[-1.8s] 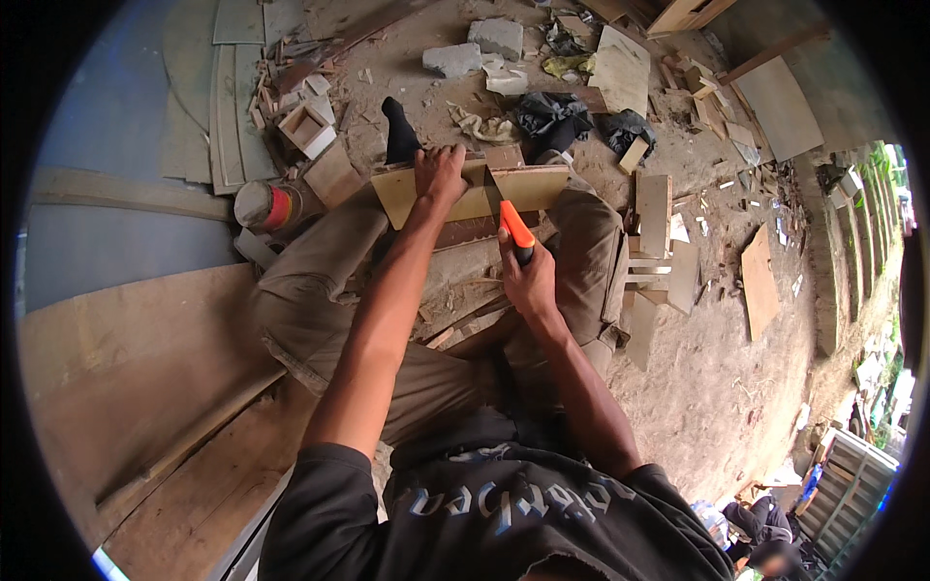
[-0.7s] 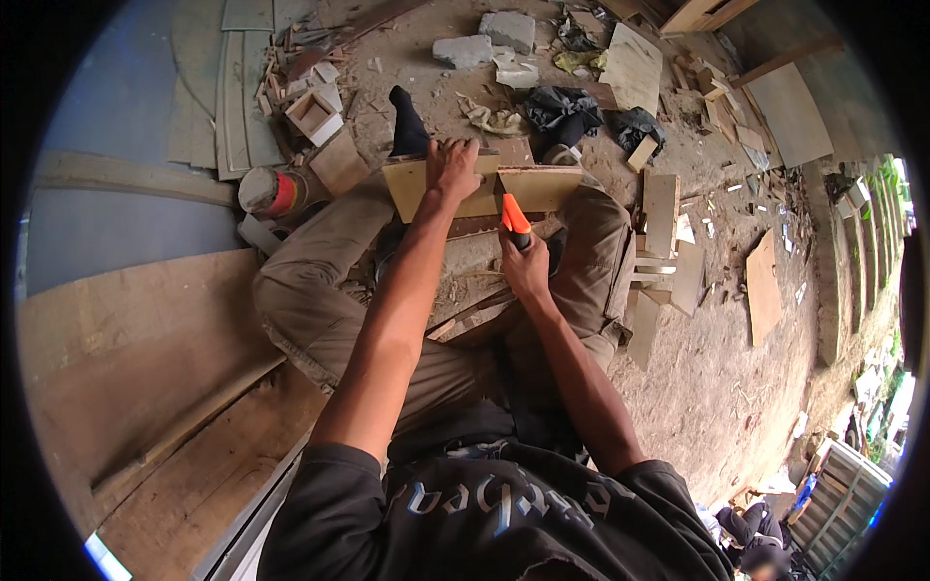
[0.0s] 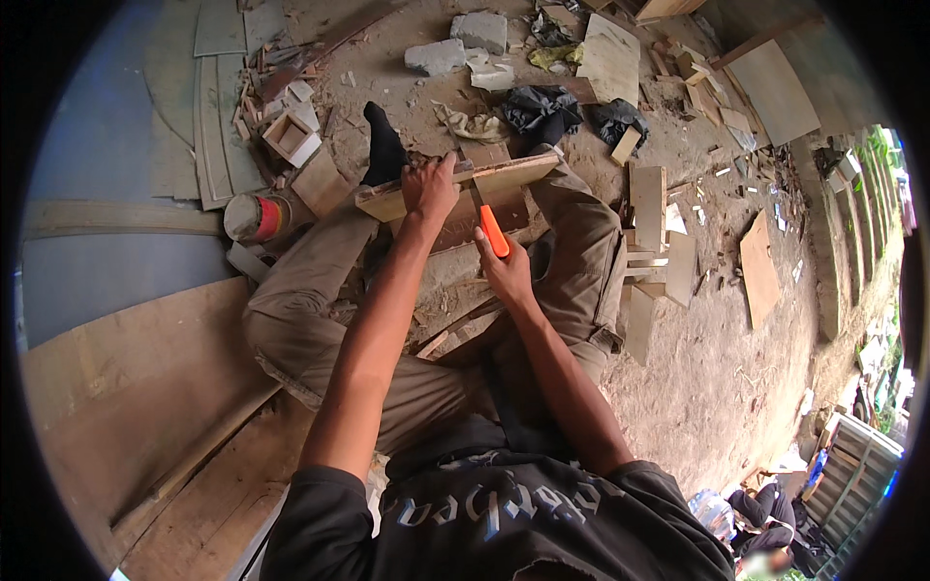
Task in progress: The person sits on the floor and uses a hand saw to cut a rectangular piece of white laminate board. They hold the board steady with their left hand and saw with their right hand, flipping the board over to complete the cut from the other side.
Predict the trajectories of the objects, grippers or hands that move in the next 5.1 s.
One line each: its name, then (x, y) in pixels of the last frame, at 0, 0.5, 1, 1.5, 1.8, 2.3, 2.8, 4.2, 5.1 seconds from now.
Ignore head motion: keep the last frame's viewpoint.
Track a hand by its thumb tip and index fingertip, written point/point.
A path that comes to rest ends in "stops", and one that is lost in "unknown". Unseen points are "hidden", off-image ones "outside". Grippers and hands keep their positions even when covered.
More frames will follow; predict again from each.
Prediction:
notched laminate board, white and wood-grain: (462, 183) (457, 178) (460, 178) (450, 174) (458, 177) (451, 174) (459, 179) (419, 152) (400, 209)
hand saw with orange handle: (482, 206) (505, 259) (482, 206) (503, 251) (480, 188) (506, 253) (483, 195) (606, 202) (511, 189)
left hand: (452, 186)/(446, 166) (450, 164)/(442, 137) (455, 175)/(447, 151) (447, 159)/(436, 137) (456, 172)/(444, 149) (448, 154)/(434, 128) (456, 172)/(444, 153) (374, 173)/(359, 169) (324, 270)/(339, 245)
right hand: (478, 235)/(487, 254) (506, 286)/(512, 298) (480, 231)/(489, 243) (504, 277)/(511, 291) (478, 214)/(487, 228) (508, 285)/(513, 297) (481, 218)/(488, 231) (573, 230)/(573, 241) (537, 237)/(530, 243)

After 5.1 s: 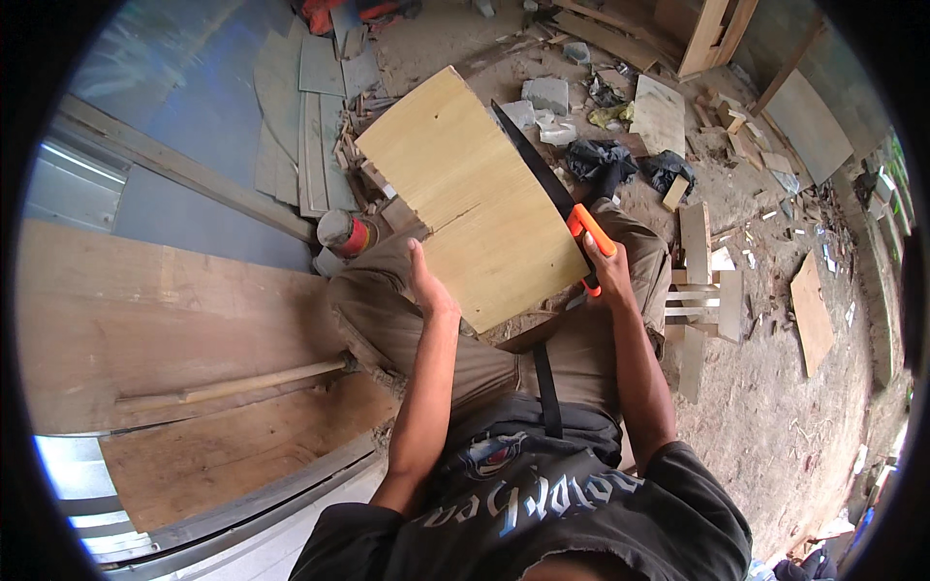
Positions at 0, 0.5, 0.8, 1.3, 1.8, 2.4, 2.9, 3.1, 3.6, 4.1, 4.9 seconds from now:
notched laminate board, white and wood-grain: (474, 206) (485, 200) (486, 201) (481, 203) (486, 207) (488, 190) (520, 222) (516, 228) (493, 211) (494, 205) (455, 171)
hand saw with orange handle: (561, 199) (574, 225) (574, 227) (570, 225) (570, 219) (577, 222) (595, 236) (581, 275) (621, 235) (624, 236) (630, 224)
left hand: (409, 241)/(422, 237) (416, 234)/(431, 233) (418, 230)/(433, 229) (417, 233)/(425, 235) (444, 235)/(435, 232) (447, 231)/(436, 225) (490, 257)/(484, 250) (473, 266)/(483, 257) (452, 263)/(460, 261) (457, 248)/(411, 227) (397, 172)/(397, 172)
right hand: (582, 236)/(578, 247) (560, 256)/(565, 253) (558, 253)/(562, 251) (559, 254)/(564, 254) (560, 255)/(572, 260) (566, 246)/(571, 254) (608, 225)/(588, 232) (645, 233)/(601, 232) (604, 246)/(593, 231) (606, 248)/(595, 239) (602, 227)/(596, 233)

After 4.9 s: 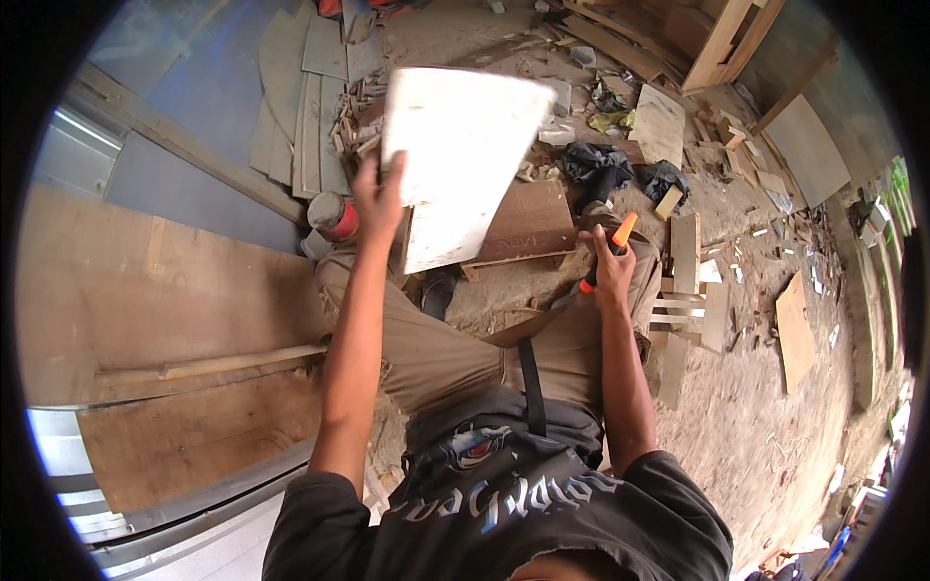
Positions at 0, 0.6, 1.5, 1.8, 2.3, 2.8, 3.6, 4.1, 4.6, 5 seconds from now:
notched laminate board, white and wood-grain: (458, 160) (447, 185) (513, 222) (527, 227) (519, 231) (506, 220) (518, 207) stops
hand saw with orange handle: (625, 228) (613, 227) (620, 234) (640, 225) (592, 221) (540, 237) (559, 242) (566, 240) (536, 206) (533, 205)
left hand: (399, 156)/(399, 157) (393, 201)/(394, 196) (490, 231)/(485, 227) (509, 227)/(504, 227) (499, 212)/(493, 215) (480, 200)/(475, 179) (504, 198)/(504, 193) (503, 187)/(507, 177) (510, 205)/(507, 193) (508, 197)/(506, 179)
right hand: (597, 228)/(591, 234) (588, 233)/(582, 234) (603, 233)/(597, 242) (612, 232)/(613, 241) (579, 244)/(582, 265) (541, 273)/(549, 296) (564, 270)/(569, 281) (573, 285)/(587, 276) (535, 231)/(543, 241) (530, 232)/(535, 246)

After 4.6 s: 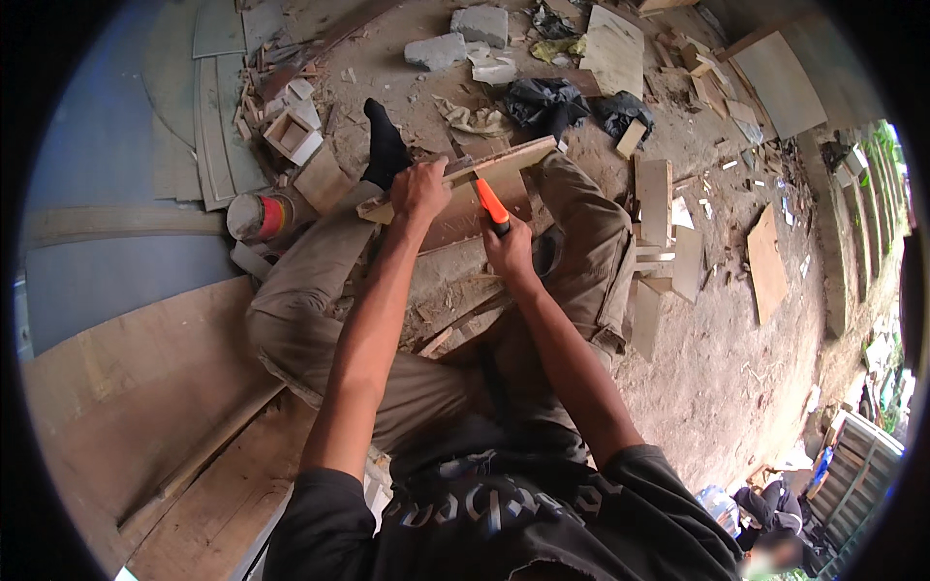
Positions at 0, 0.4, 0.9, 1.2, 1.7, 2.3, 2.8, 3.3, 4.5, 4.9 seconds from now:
notched laminate board, white and wood-grain: (458, 179) (455, 178) (462, 183) (464, 182) (459, 175) (460, 176) (464, 196) (466, 205) (453, 178) (451, 183)
hand saw with orange handle: (480, 183) (476, 181) (480, 195) (484, 191) (495, 220) (488, 214) (487, 212) (490, 216) (484, 211) (484, 219)
left hand: (447, 182)/(442, 165) (444, 172)/(439, 149) (452, 186)/(444, 165) (445, 180)/(445, 162) (450, 173)/(444, 148) (453, 185)/(445, 164) (460, 219)/(464, 201) (463, 233)/(470, 210) (441, 181)/(429, 168) (413, 148)/(391, 152)
right hand: (482, 215)/(492, 223) (476, 217)/(484, 229) (470, 218)/(480, 232) (483, 221)/(489, 226) (505, 256)/(512, 257) (484, 247)/(495, 260) (492, 255)/(499, 270) (500, 251)/(508, 264) (490, 242)/(503, 255) (497, 256)/(507, 265)

